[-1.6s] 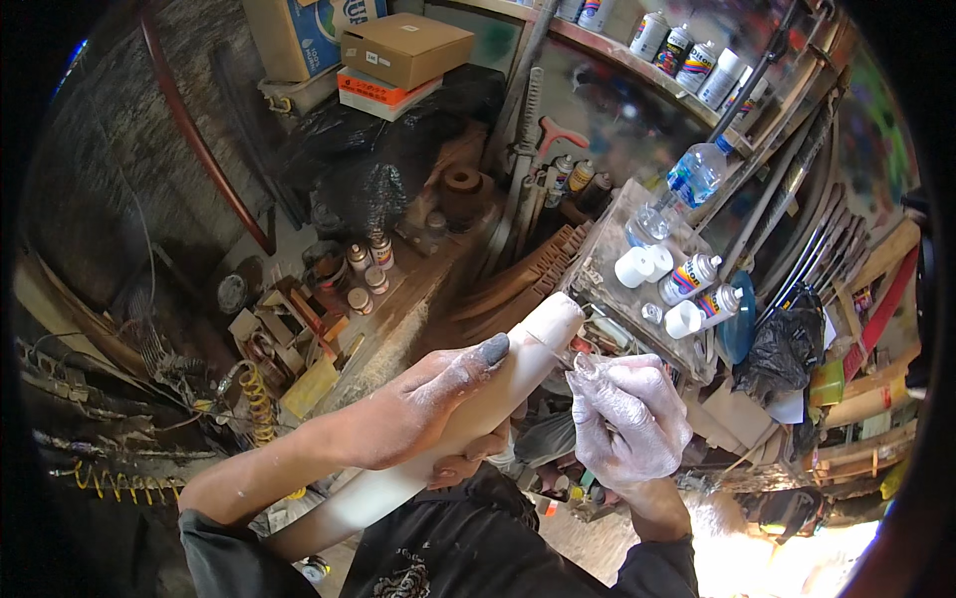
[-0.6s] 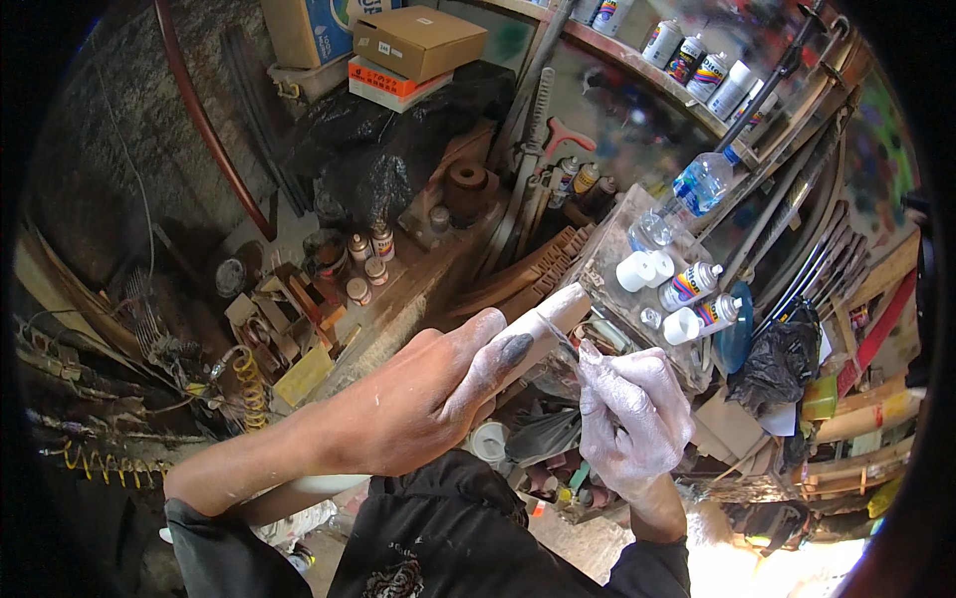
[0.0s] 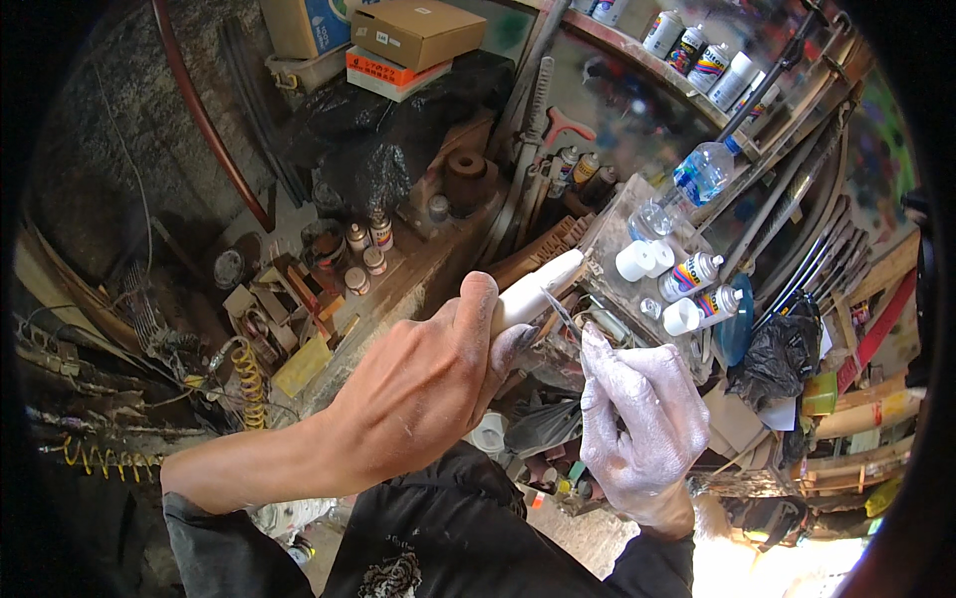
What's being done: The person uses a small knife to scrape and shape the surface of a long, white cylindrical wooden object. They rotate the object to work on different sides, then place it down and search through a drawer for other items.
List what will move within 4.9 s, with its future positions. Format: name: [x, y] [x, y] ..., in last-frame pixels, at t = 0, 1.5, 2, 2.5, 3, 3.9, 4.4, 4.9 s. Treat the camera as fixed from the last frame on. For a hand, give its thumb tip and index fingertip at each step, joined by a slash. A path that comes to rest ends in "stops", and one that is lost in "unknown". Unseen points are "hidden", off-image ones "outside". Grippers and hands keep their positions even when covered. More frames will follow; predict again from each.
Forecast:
long white wooden piece: [515, 303] [464, 396] [462, 390] [475, 394] [493, 382] [527, 299] [422, 385] [459, 410]
small knife blade: [566, 317] [588, 351] [584, 334] [589, 320] [578, 318] [565, 311] [775, 288] [545, 220]
left hand: [503, 345]/[477, 317] [491, 302]/[529, 391] [500, 290]/[528, 389] [517, 302]/[524, 382] [527, 321]/[525, 355] [508, 332]/[478, 319] [467, 289]/[488, 364] [496, 333]/[535, 397]
right hand: [597, 380]/[591, 334] [593, 361]/[615, 353] [593, 348]/[615, 338] [601, 337]/[616, 342] [602, 349]/[606, 325] [589, 367]/[588, 328] [756, 304]/[765, 298] [577, 229]/[588, 207]

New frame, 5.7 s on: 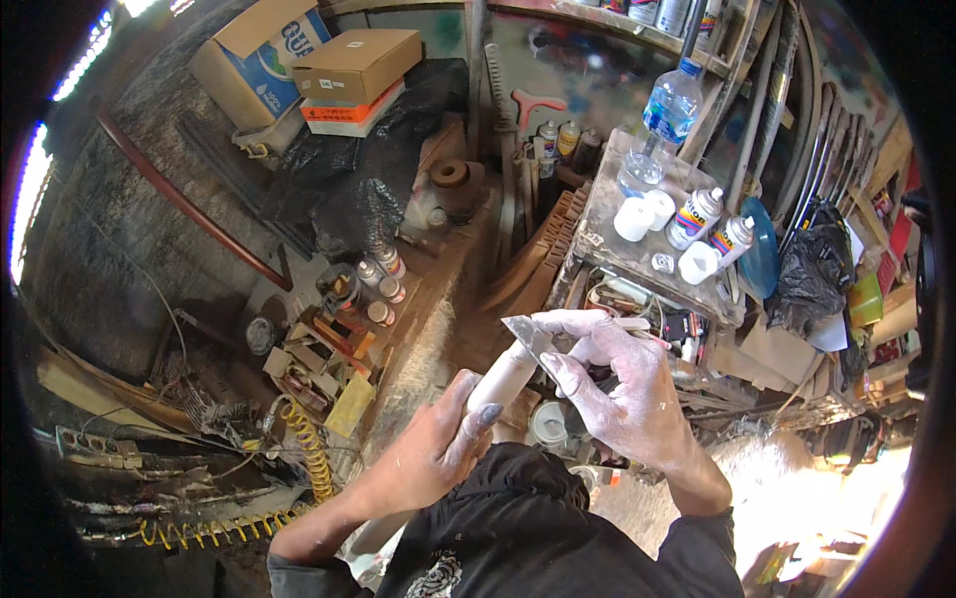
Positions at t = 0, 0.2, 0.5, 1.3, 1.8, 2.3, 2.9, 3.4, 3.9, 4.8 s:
long white wooden piece: [490, 392] [486, 392] [476, 386] [454, 380] [445, 387] [439, 380] [443, 385] [458, 494] [444, 408] [431, 407]
small knife blade: [532, 336] [520, 340] [511, 325] [510, 348] [473, 345] [519, 316] [470, 343] [472, 351] [475, 361] [482, 362]
left hand: [494, 411]/[485, 395] [484, 420]/[475, 390] [472, 419]/[458, 388] [451, 412]/[440, 376] [451, 405]/[442, 384] [445, 398]/[436, 375] [450, 407]/[440, 377] [445, 492]/[438, 448] [449, 436]/[434, 398] [431, 426]/[430, 403]
right hand: [557, 357]/[547, 327] [548, 366]/[534, 332] [542, 353]/[529, 314] [530, 362]/[513, 308] [519, 364]/[492, 331] [541, 337]/[535, 293] [514, 362]/[488, 336] [750, 372]/[759, 352] [522, 389]/[503, 357] [527, 386]/[523, 332]

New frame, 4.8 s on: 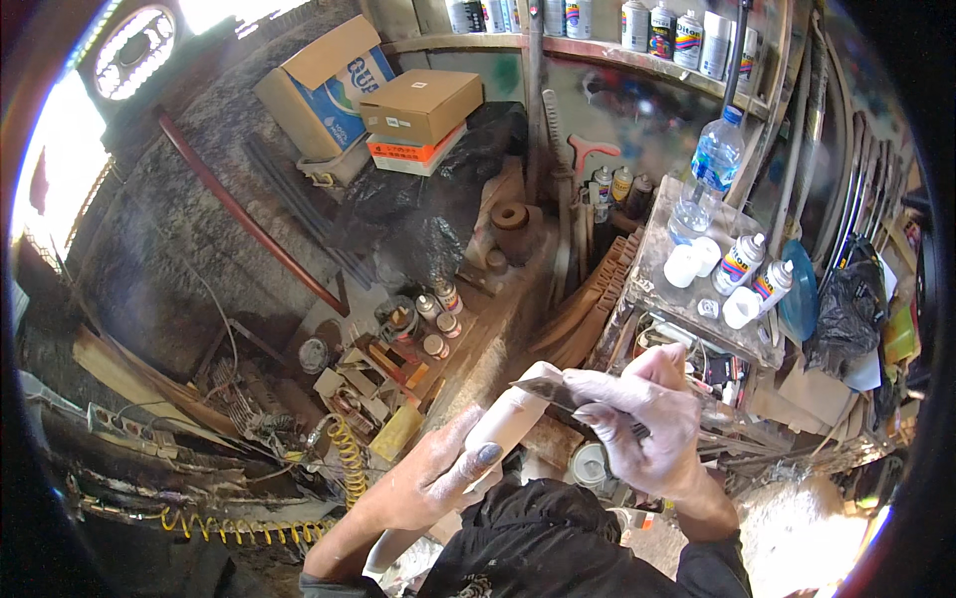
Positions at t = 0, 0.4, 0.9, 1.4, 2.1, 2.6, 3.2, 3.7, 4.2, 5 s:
long white wooden piece: [493, 431] [487, 432] [490, 430] [491, 462] [488, 447] [471, 456] [472, 461] [457, 467] [455, 467] [479, 472]
small knife blade: [547, 390] [524, 396] [564, 388] [563, 443] [531, 420] [534, 408] [527, 406] [562, 399] [513, 400] [580, 367]
left hand: [493, 446]/[491, 427] [485, 442]/[503, 430] [489, 444]/[498, 423] [484, 482]/[500, 471] [484, 463]/[496, 444] [473, 441]/[499, 423] [475, 445]/[502, 419] [466, 438]/[499, 420] [453, 436]/[497, 435] [484, 428]/[518, 458]
right hand: [582, 413]/[584, 366] [562, 420]/[550, 392] [595, 406]/[590, 377] [585, 463]/[590, 452] [579, 447]/[558, 420] [572, 427]/[563, 391] [579, 423]/[553, 406] [580, 418]/[578, 378] [568, 411]/[545, 399] [592, 397]/[602, 348]

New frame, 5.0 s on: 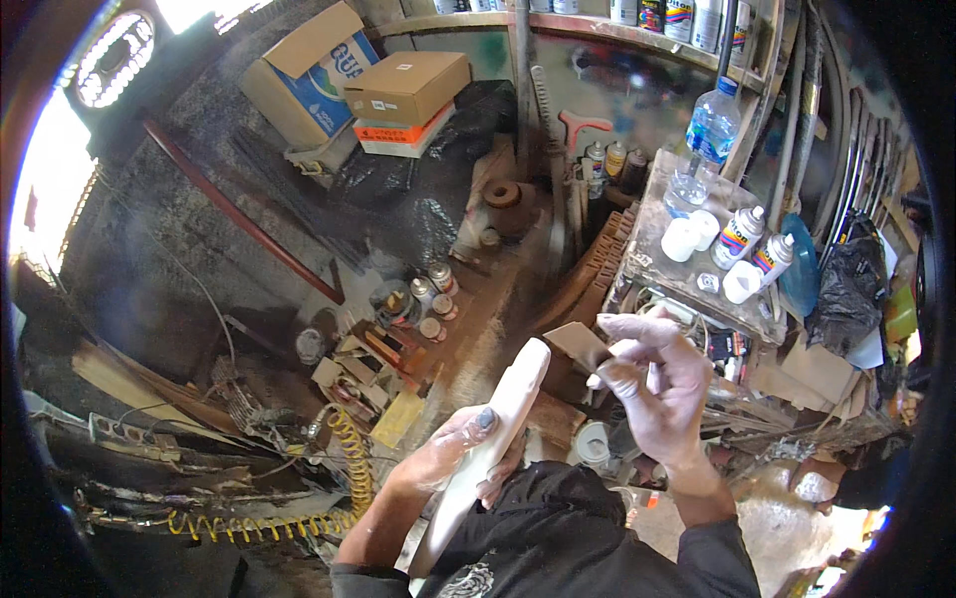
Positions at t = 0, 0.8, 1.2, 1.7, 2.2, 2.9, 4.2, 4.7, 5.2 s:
long white wooden piece: [478, 459] [491, 467] [497, 469] [495, 469] [489, 478] [484, 466] [487, 457] [480, 460] [475, 451]
small knife blade: [580, 345] [549, 382] [557, 381] [551, 395] [602, 381] [539, 397] [531, 370] [528, 375] [525, 366]
left hand: [481, 413]/[518, 443] [510, 413]/[528, 454] [518, 422]/[546, 438] [518, 421]/[543, 440] [529, 436]/[551, 433] [506, 423]/[544, 428] [513, 393]/[546, 404] [509, 399]/[537, 390] [485, 391]/[528, 405]
right hand: [593, 377]/[601, 325] [582, 408]/[571, 377] [588, 405]/[586, 374] [586, 418]/[573, 392] [612, 404]/[612, 363] [580, 414]/[564, 393] [580, 390]/[562, 370] [568, 385]/[552, 363] [559, 384]/[549, 361]

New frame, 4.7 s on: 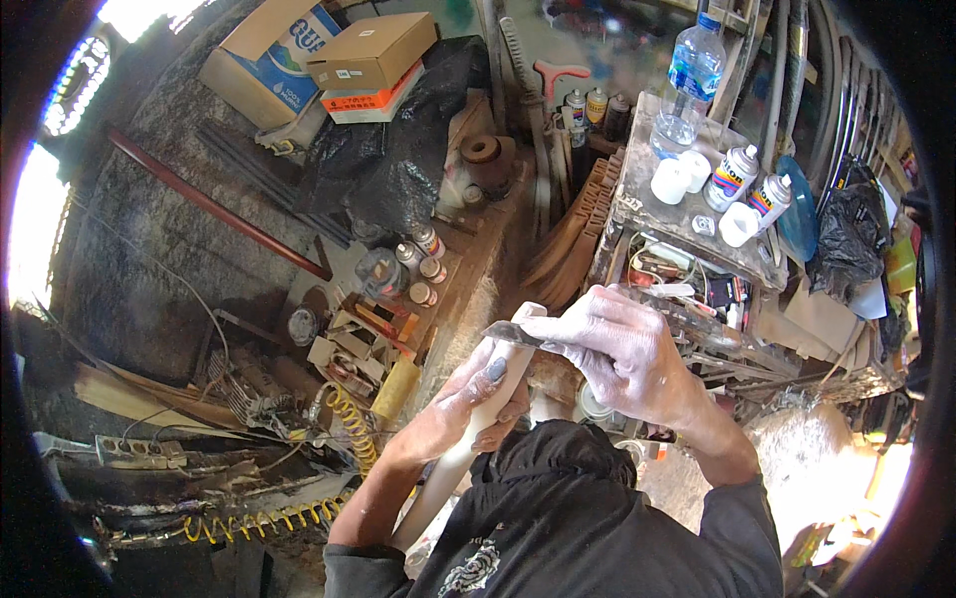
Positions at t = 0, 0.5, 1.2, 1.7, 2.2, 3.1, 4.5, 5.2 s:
long white wooden piece: [471, 431] [464, 422] [453, 429] [453, 417] [457, 417] [456, 416] [449, 414] [450, 423]
small knife blade: [512, 333] [507, 323] [496, 337] [506, 320] [504, 321] [526, 292] [496, 330] [490, 345]
left hand: [495, 362]/[527, 349] [467, 355]/[518, 367] [468, 362]/[521, 364] [456, 354]/[516, 361] [457, 351]/[517, 370] [454, 342]/[509, 366] [437, 348]/[497, 369] [439, 348]/[499, 377]
right hand: [559, 342]/[537, 319] [547, 342]/[534, 316] [551, 345]/[526, 327] [557, 337]/[533, 311] [559, 341]/[533, 313] [559, 296]/[540, 273] [544, 340]/[520, 315] [548, 348]/[517, 336]

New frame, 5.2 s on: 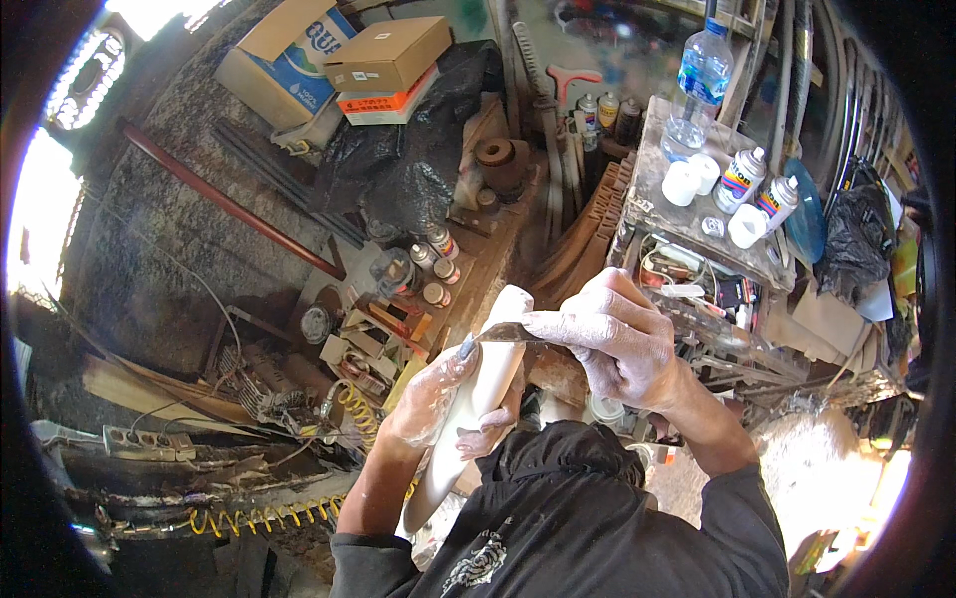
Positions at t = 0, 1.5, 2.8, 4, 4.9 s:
long white wooden piece: [468, 411] [472, 409] [605, 316] [629, 259] [534, 290]
small knife blade: [509, 333] [499, 305] [699, 279] hidden hidden
left hand: [459, 338]/[516, 368] [492, 348]/[500, 313] [617, 306]/[610, 291] [637, 269]/[628, 250] [578, 222]/[608, 230]
right hand: [564, 337]/[536, 324] [563, 319]/[531, 301] [712, 286]/[711, 277] [681, 217]/[678, 205] [717, 226]/[716, 217]

